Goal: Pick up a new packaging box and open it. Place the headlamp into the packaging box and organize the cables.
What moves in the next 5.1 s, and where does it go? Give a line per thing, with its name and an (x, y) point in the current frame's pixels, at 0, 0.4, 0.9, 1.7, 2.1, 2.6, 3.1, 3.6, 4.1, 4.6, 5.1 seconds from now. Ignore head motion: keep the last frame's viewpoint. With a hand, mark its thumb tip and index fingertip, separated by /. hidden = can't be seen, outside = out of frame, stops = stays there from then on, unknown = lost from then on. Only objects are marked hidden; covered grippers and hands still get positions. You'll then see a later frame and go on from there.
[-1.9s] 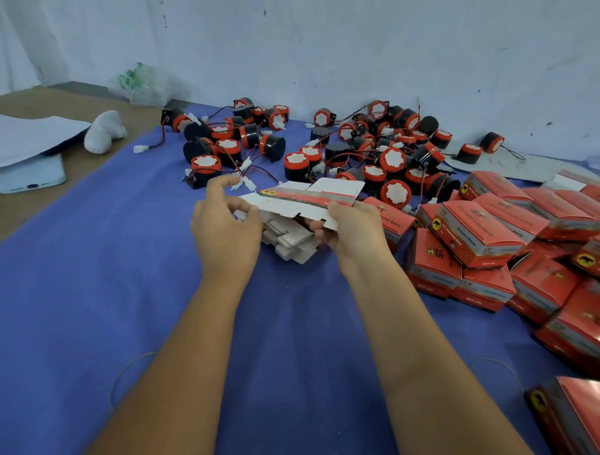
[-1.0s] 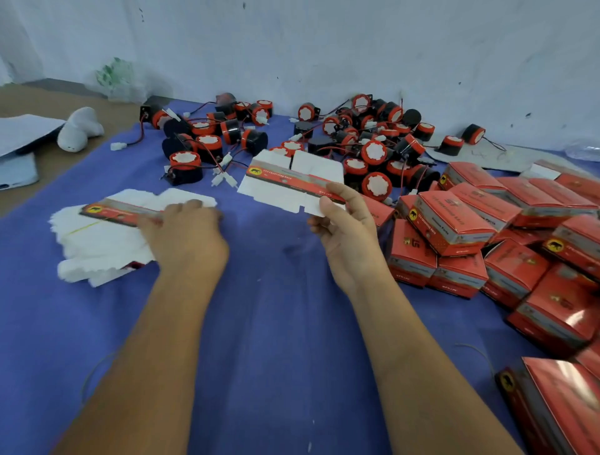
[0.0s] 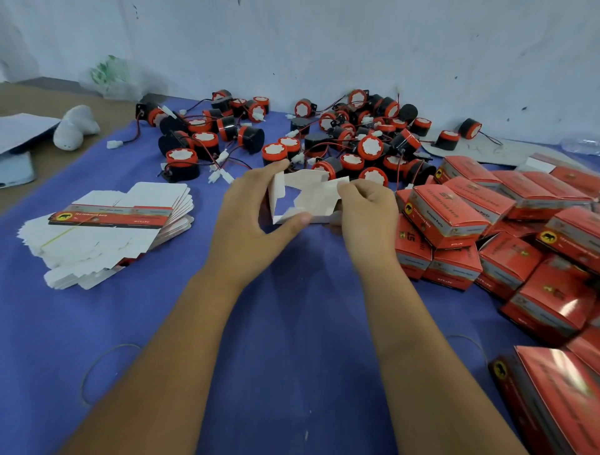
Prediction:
red and white packaging box: (307, 198) (293, 207) (300, 210) (289, 214) (289, 212) (288, 208) (244, 181) (250, 192) (261, 198) (274, 201) (280, 206)
red and black wired headlamp: (327, 169) (327, 169) (327, 169) (327, 169) (327, 169) (327, 169) (319, 166) (312, 164) (313, 205) (274, 192) (278, 206)
left hand: (305, 208)/(288, 161) (276, 189)/(287, 169) (275, 193)/(286, 168) (274, 210)/(281, 175) (278, 206)/(276, 170) (271, 169)/(257, 156) (249, 192)/(210, 165) (258, 213)/(229, 184) (267, 220)/(245, 192) (281, 231)/(269, 198) (276, 231)/(271, 194)
right hand: (343, 184)/(339, 209) (296, 201)/(297, 182) (338, 174)/(304, 171) (297, 205)/(294, 188) (318, 183)/(304, 187) (313, 196)/(303, 184) (298, 176)/(298, 153) (307, 162)/(324, 153) (305, 200)/(323, 203) (266, 196)/(307, 176) (291, 204)/(304, 196)

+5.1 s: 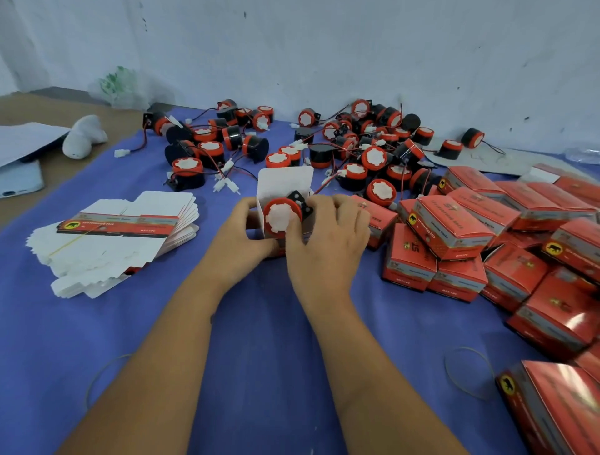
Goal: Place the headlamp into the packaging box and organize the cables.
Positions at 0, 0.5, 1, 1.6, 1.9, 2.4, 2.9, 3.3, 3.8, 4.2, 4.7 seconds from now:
red and white packaging box: (284, 216) (277, 208) (277, 208) (276, 210) (287, 229) (284, 227) (284, 229) (282, 227) (283, 224) (286, 216) (284, 216)
red and black wired headlamp: (283, 216) (275, 216) (271, 221) (270, 223) (275, 228) (273, 226) (275, 226) (273, 226) (274, 222) hidden hidden
left hand: (280, 241)/(276, 204) (277, 242)/(270, 205) (285, 246)/(271, 205) (275, 236)/(268, 205) (286, 242)/(275, 210) (287, 233)/(272, 200) (288, 241)/(280, 206) (288, 240)/(275, 207) (257, 192)/(272, 179) (274, 209)/(271, 181) (274, 215)/(269, 184)
right hand: (296, 214)/(308, 207) (279, 228)/(268, 201) (275, 205)/(269, 198) (276, 209)/(280, 196) (335, 183)/(336, 187) (323, 183)/(318, 186) (297, 191)/(289, 187) (293, 221)/(299, 227) (297, 215)/(300, 215) (292, 219)/(296, 221) (285, 218)/(287, 196)

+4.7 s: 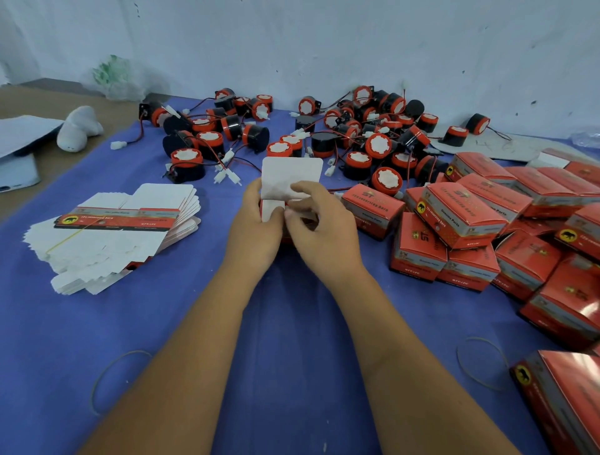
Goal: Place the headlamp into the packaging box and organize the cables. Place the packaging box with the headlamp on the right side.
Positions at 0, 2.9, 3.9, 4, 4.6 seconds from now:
stack of flat box blanks: (112, 235) (125, 227) (168, 237) (168, 238) (187, 249)
red and white packaging box: (289, 206) (456, 150) (412, 161) stops
red and white packaging box: (116, 220) (136, 209) (159, 224) (159, 226) (201, 210)
left hand: (278, 206)/(272, 174) (182, 220)/(178, 223) (110, 224)/(125, 209) (108, 226)/(127, 211) (187, 254)/(174, 209)
right hand: (290, 209)/(291, 185) (345, 167)/(369, 119) (222, 239)/(191, 234) (218, 239)/(199, 239) (285, 198)/(269, 199)

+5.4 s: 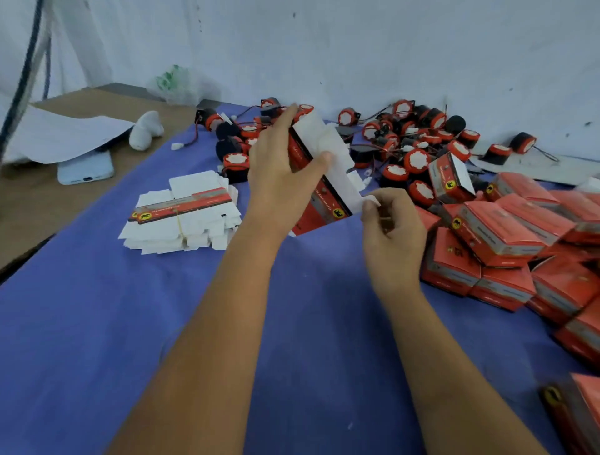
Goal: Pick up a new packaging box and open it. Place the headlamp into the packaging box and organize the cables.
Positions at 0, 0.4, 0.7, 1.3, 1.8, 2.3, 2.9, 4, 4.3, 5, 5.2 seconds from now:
red and white packaging box: (321, 178) (332, 193) (333, 202) (328, 213) (329, 214) (332, 222) (332, 220) (269, 179) (270, 178) (318, 215) (317, 211)
red and black wired headlamp: (320, 163) (320, 163) (320, 163) (320, 163) (320, 163) (320, 163) (320, 163) (320, 163) (313, 169) (385, 193) (350, 202)
left hand: (323, 149)/(298, 106) (330, 142)/(346, 146) (328, 186)/(330, 165) (292, 167)/(329, 172) (309, 189)/(316, 170) (316, 196)/(342, 196) (323, 212)/(330, 195) (291, 188)/(258, 174) (291, 187)/(259, 174) (318, 242)/(303, 208) (321, 241)/(307, 206)
right hand: (369, 200)/(362, 201) (351, 201)/(344, 201) (351, 198)/(383, 154) (351, 208)/(341, 177) (366, 188)/(340, 176) (356, 203)/(340, 199) (344, 210)/(345, 197) (316, 168)/(328, 137) (303, 173)/(320, 160) (373, 205)/(394, 165) (347, 217)/(365, 178)

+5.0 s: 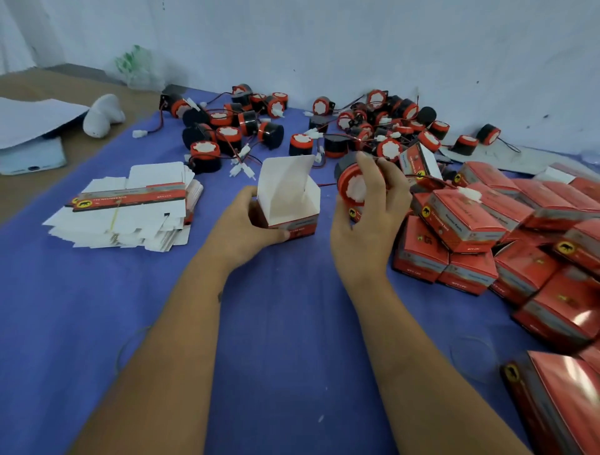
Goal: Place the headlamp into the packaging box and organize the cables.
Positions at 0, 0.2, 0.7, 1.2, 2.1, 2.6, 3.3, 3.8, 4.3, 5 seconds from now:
red and white packaging box: (290, 205) (288, 201) (292, 202) (290, 209) (305, 222) (304, 221) (301, 219) (292, 215) (300, 215) (298, 227)
red and black wired headlamp: (355, 180) (319, 190) (290, 203) (286, 212) (297, 223) (294, 220) (291, 219) (285, 215) (299, 220) hidden
left hand: (290, 233)/(274, 198) (293, 232)/(278, 196) (286, 235)/(284, 196) (294, 223)/(288, 196) (295, 208)/(294, 197) (297, 210)/(265, 180) (295, 207)/(294, 198) (283, 201)/(279, 192) (292, 210)/(293, 179) (293, 230)/(296, 204)
right hand: (344, 193)/(364, 152) (318, 206)/(334, 165) (277, 215)/(290, 184) (300, 200)/(293, 190) (336, 183)/(333, 166) (349, 183)/(343, 180) (308, 198)/(301, 192) (300, 216)/(300, 224) (312, 209)/(333, 172) (307, 234)/(307, 209)

